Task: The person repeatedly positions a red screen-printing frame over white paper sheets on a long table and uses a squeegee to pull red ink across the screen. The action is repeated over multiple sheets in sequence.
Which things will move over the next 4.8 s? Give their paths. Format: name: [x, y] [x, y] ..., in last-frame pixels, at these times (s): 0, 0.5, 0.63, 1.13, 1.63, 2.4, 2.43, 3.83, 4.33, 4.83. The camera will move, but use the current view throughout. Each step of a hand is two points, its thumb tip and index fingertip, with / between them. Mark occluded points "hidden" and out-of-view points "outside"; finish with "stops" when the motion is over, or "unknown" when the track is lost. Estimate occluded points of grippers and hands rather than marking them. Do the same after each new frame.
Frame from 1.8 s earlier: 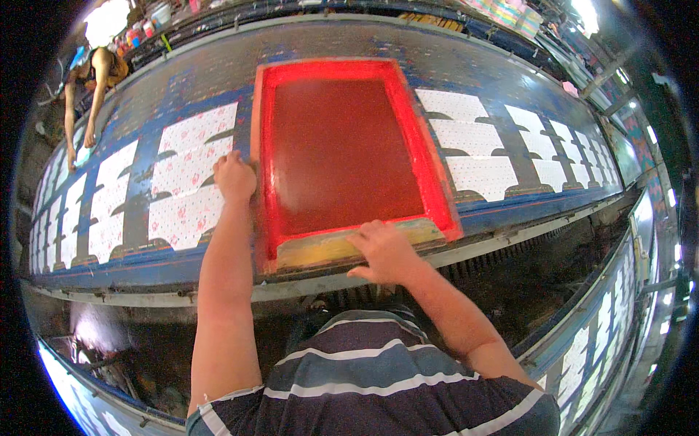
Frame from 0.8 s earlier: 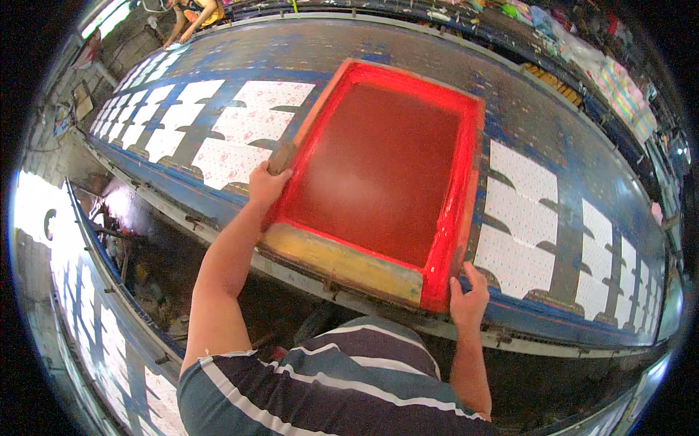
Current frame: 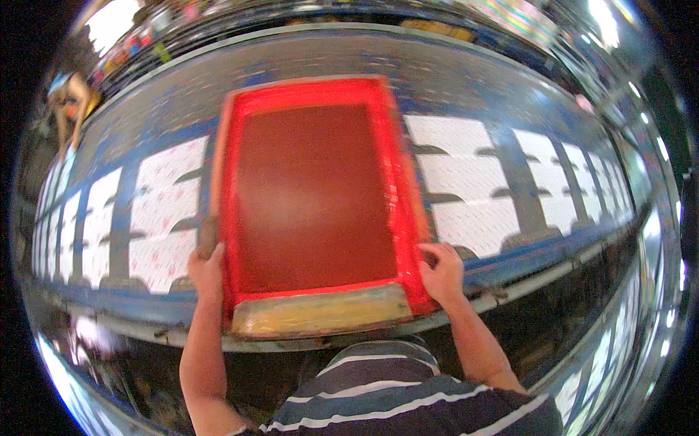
red screen-printing frame: [313, 198] [378, 188] [411, 183] [464, 183] [468, 190] [464, 192] [464, 193] [460, 181] [458, 193] [461, 193]
wooden squeegee: [320, 312] [378, 293] [413, 281] [471, 280] [476, 278] [491, 266] [491, 266] [439, 99] [450, 125] [486, 240]
left hand: [220, 245]/[214, 245] [255, 224]/[248, 222] [296, 220]/[285, 219] [384, 225]/[361, 228] [392, 225]/[377, 227] [392, 181]/[381, 191] [392, 182]/[382, 192] [380, 199]/[368, 189] [378, 195]/[367, 185] [375, 183]/[362, 178]
right hand: [425, 261]/[423, 245] [474, 239]/[471, 228] [495, 232]/[493, 222] [529, 236]/[529, 227] [530, 241]/[532, 225] [503, 274]/[493, 260] [504, 274]/[495, 261] [448, 100]/[436, 93] [458, 129]/[449, 124] [494, 244]/[485, 238]

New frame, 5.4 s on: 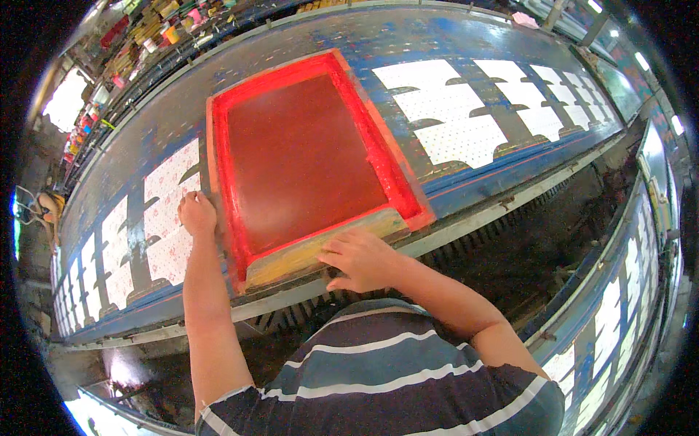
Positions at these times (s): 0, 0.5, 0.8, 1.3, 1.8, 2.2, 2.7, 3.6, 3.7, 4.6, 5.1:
red screen-printing frame: [306, 163] [296, 168] [299, 166] [302, 148] [387, 109] [438, 107] [448, 112] [446, 111] [447, 112] [438, 115] [433, 114]
wooden squeegee: [325, 249] [320, 264] [328, 260] [327, 248] [425, 201] [476, 192] [484, 192] [488, 173] [488, 181] [415, 72] [401, 49]
left hand: [200, 193]/[196, 193] [222, 218]/[214, 225] [224, 219]/[214, 227] [222, 215]/[219, 217] [298, 171]/[289, 176] [369, 157]/[356, 163] [381, 156]/[365, 162] [386, 139]/[365, 141] [384, 140]/[366, 140] [382, 156]/[364, 156] [384, 161]/[365, 160]
right hand: [331, 288]/[329, 259] [419, 193]/[419, 173] [409, 192]/[407, 163] [416, 172]/[405, 155] [485, 144]/[478, 130] [518, 148]/[513, 134] [522, 149]/[519, 134] [502, 172]/[486, 168] [502, 180]/[486, 176] [419, 72]/[410, 70] [406, 49]/[397, 46]

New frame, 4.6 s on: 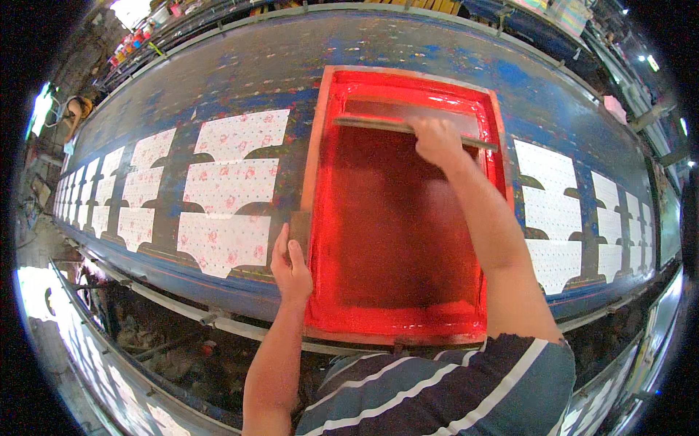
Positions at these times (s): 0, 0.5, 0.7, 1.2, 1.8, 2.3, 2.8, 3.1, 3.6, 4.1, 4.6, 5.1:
red screen-printing frame: [404, 207] [403, 200] [404, 204] [407, 213] [411, 214] [425, 219] [416, 214] [425, 213] [495, 212] [547, 223] [558, 230] [552, 227]
wooden squeegee: [416, 131] [420, 89] [418, 103] [416, 226] [405, 322] [396, 313] [397, 322] [403, 326] [475, 316] [532, 314] [543, 313] [553, 303]
left hand: [291, 240]/[284, 225] [289, 248]/[280, 232] [286, 244]/[280, 229] [293, 226]/[288, 212] [316, 221]/[296, 212] [297, 221]/[282, 222] [294, 226]/[277, 229] [295, 231]/[284, 229] [373, 227]/[364, 222] [473, 248]/[457, 246] [490, 247]/[471, 244] [500, 242]/[479, 237]
right hand: [420, 134]/[411, 126] [426, 93]/[418, 84] [424, 106]/[418, 101] [423, 235]/[417, 223] [386, 342]/[398, 315] [486, 296]/[500, 276] [496, 292]/[502, 269] [505, 296]/[509, 277] [553, 282]/[553, 268] [581, 283]/[583, 271] [587, 286]/[593, 276] [566, 309]/[563, 299]

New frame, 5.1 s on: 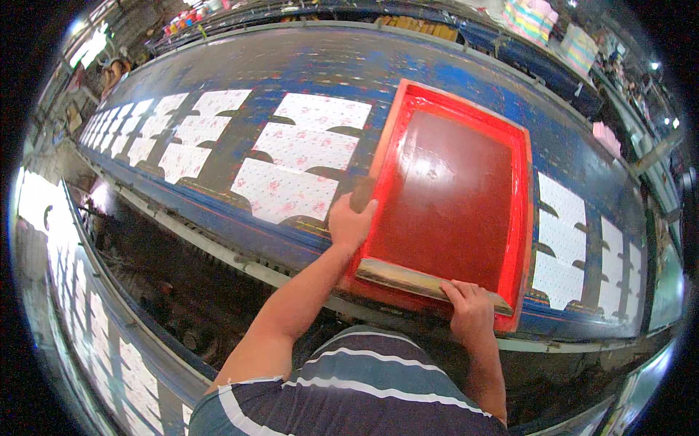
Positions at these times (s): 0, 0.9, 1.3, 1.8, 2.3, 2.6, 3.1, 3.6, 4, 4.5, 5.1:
red screen-printing frame: [450, 205] [448, 197] [450, 200] [448, 194] [446, 203] [450, 205] [450, 213] [449, 209] [454, 209] [453, 208] [502, 216]
wooden squeegee: [433, 287] [440, 262] [459, 167] [470, 113] [467, 124] [461, 179] [438, 288] [431, 299] [417, 298] [421, 303] [470, 306]
left hand: [373, 201]/[356, 196] [367, 198]/[363, 189] [353, 202]/[352, 192] [351, 208]/[346, 195] [346, 205]/[343, 197] [352, 197]/[348, 188] [363, 188]/[349, 178] [362, 197]/[348, 191] [346, 197]/[333, 195] [351, 203]/[337, 202] [394, 204]/[381, 197]
right hand: [455, 303]/[447, 284] [452, 274]/[442, 255] [466, 175]/[454, 160] [475, 118]/[465, 107] [472, 126]/[468, 122] [467, 185]/[461, 178] [438, 295]/[435, 283] [415, 330]/[426, 305] [506, 292]/[521, 273] [511, 291]/[515, 277] [547, 289]/[549, 278]

